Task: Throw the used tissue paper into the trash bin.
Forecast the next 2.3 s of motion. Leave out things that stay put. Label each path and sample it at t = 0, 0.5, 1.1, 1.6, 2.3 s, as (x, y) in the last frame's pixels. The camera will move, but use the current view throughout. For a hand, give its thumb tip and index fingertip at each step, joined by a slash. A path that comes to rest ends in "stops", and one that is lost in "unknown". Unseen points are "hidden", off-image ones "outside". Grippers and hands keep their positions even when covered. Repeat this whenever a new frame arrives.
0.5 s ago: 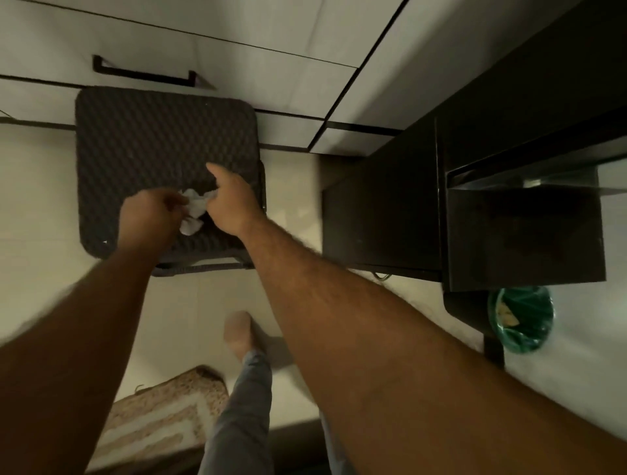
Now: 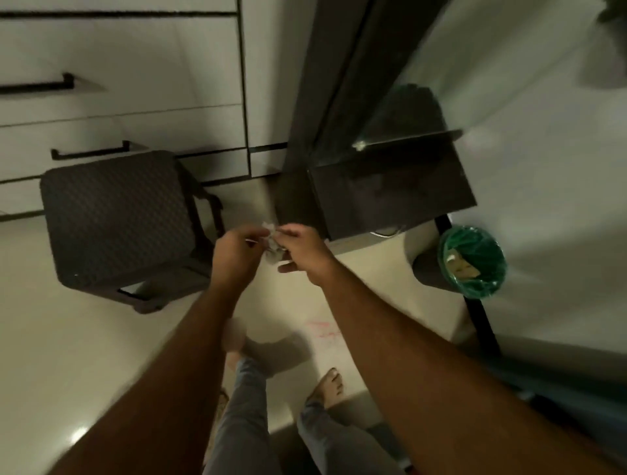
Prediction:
crumpled white tissue paper: (272, 243) (495, 301) (583, 283) (558, 275) (491, 264)
left hand: (263, 241)/(267, 233) (482, 306)/(490, 289) (585, 277)/(569, 270) (553, 271)/(553, 265) (487, 264)/(486, 261)
right hand: (273, 233)/(269, 233) (493, 306)/(498, 297) (582, 290)/(583, 279) (555, 279)/(554, 274) (488, 264)/(487, 266)

